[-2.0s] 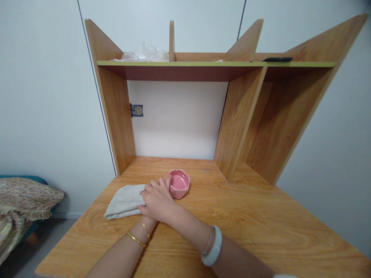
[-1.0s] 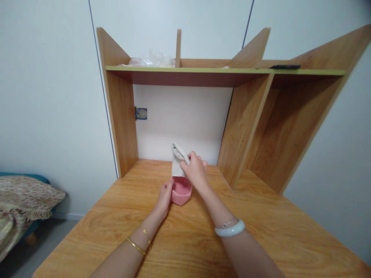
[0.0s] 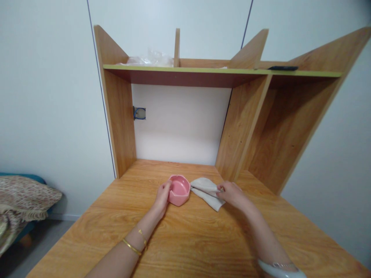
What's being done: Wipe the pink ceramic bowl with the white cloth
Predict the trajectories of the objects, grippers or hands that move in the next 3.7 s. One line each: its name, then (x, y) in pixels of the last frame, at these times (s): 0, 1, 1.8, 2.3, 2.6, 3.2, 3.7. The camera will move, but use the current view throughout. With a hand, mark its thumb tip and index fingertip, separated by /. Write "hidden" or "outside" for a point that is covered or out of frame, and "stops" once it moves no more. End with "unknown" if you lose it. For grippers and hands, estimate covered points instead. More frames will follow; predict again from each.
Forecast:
pink ceramic bowl: (179, 190) (179, 196) (179, 192) (181, 185) (186, 179) (179, 181) (179, 189)
white cloth: (208, 192) (186, 182) (194, 190) (194, 189) (199, 190) (193, 190) (192, 194)
left hand: (172, 181)/(173, 185) (174, 180)/(176, 182) (181, 183)/(179, 179) (175, 179)/(174, 174) (193, 198)/(181, 178) (183, 190)/(177, 180) (182, 191)/(174, 178)
right hand: (219, 193)/(217, 192) (189, 182)/(185, 170) (189, 188)/(190, 178) (191, 186)/(194, 175) (190, 183)/(195, 174) (188, 184)/(201, 174) (187, 187)/(197, 173)

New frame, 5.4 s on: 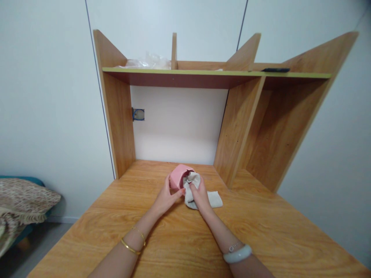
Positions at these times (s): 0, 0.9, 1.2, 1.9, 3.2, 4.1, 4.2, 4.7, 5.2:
pink ceramic bowl: (180, 178) (176, 184) (179, 179) (175, 187) (176, 187) (180, 177) (180, 178) (178, 183) (180, 178)
white cloth: (192, 192) (190, 195) (191, 194) (190, 197) stops
left hand: (184, 189)/(175, 174) (177, 185)/(169, 172) (187, 191)/(176, 174) (177, 187)/(172, 177) (178, 192)/(172, 177) (185, 190)/(179, 176) (184, 191)/(177, 177) (180, 191)/(172, 177) (182, 186)/(173, 173)
right hand: (191, 184)/(194, 174) (189, 185)/(193, 173) (191, 183)/(195, 173) (187, 186)/(191, 173) (186, 186)/(192, 174) (191, 182)/(194, 173) (190, 183)/(195, 172) (189, 184)/(199, 170) (192, 182)/(201, 171)

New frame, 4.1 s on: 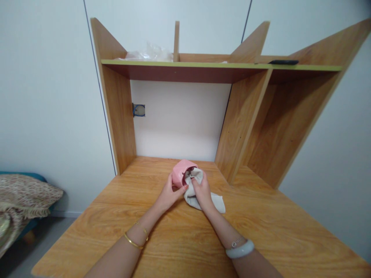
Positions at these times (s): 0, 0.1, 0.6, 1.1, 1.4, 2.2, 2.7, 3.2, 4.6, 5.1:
pink ceramic bowl: (182, 173) (182, 174) (179, 179) (182, 174) (184, 173) (179, 181) (182, 174) (179, 180) (179, 180) (181, 177)
left hand: (187, 186)/(181, 173) (186, 187)/(179, 173) (182, 187)/(174, 173) (184, 182)/(175, 169) (187, 187)/(182, 177) (178, 185)/(175, 172) (187, 186)/(181, 172) (180, 188)/(174, 171) (180, 188)/(175, 174) (177, 181)/(172, 166)

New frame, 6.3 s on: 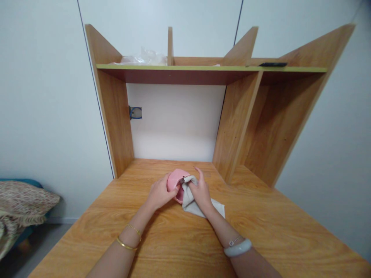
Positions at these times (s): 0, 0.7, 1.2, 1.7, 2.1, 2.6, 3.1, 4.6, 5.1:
pink ceramic bowl: (177, 184) (178, 175) (176, 184) (179, 174) (177, 178) (176, 184) (173, 183) (177, 171) (178, 174)
white cloth: (191, 200) (190, 200) (190, 203) (190, 200) (191, 201) (192, 201) (191, 200) (184, 211) (184, 211)
left hand: (177, 187)/(174, 174) (181, 188)/(173, 173) (178, 189)/(175, 178) (180, 183)/(174, 170) (181, 187)/(173, 172) (177, 187)/(174, 178) (171, 181)/(171, 179) (168, 170)/(173, 175) (176, 174)/(171, 173)
right hand: (190, 182)/(194, 168) (189, 180)/(195, 171) (188, 183)/(193, 170) (191, 180)/(194, 173) (189, 181)/(194, 172) (189, 181)/(193, 170) (189, 178)/(195, 170) (186, 179)/(185, 180) (188, 172)/(187, 170)

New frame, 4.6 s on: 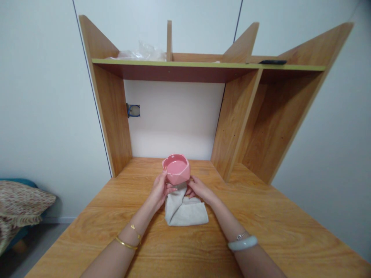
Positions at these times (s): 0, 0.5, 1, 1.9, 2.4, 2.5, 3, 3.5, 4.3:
pink ceramic bowl: (176, 169) (177, 172) (196, 172) (214, 179) stops
white cloth: (183, 210) (183, 210) (183, 210) (183, 210) (183, 210) (183, 210) (184, 209) (183, 202) (187, 194)
left hand: (167, 169)/(172, 173) (175, 173)/(169, 171) (174, 175)/(170, 169) (170, 180)/(171, 173) (166, 184)/(166, 182) (166, 185)/(166, 182) (168, 188)/(169, 179) (161, 179)/(162, 169) (157, 183)/(156, 177)
right hand: (184, 178)/(184, 178) (187, 170)/(185, 168) (206, 172)/(201, 172) (223, 177)/(224, 181) (200, 177)/(201, 181) (195, 186)/(198, 190) (197, 204)/(199, 204) (202, 199)/(202, 197) (210, 190)/(210, 185)

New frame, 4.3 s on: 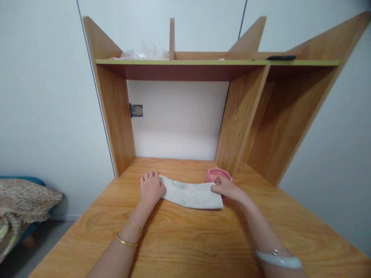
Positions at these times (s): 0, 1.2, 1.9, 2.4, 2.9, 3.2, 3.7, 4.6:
white cloth: (190, 195) (195, 193) (179, 192) (175, 193) (177, 193) stops
left hand: (160, 183)/(159, 177) (184, 206)/(193, 201) unknown
right hand: (214, 191)/(214, 186) (212, 178)/(211, 173) (178, 177)/(177, 180) (167, 181)/(169, 176) (195, 186)/(193, 185) (195, 190)/(199, 197) (191, 193)/(199, 201) (191, 198)/(200, 204)

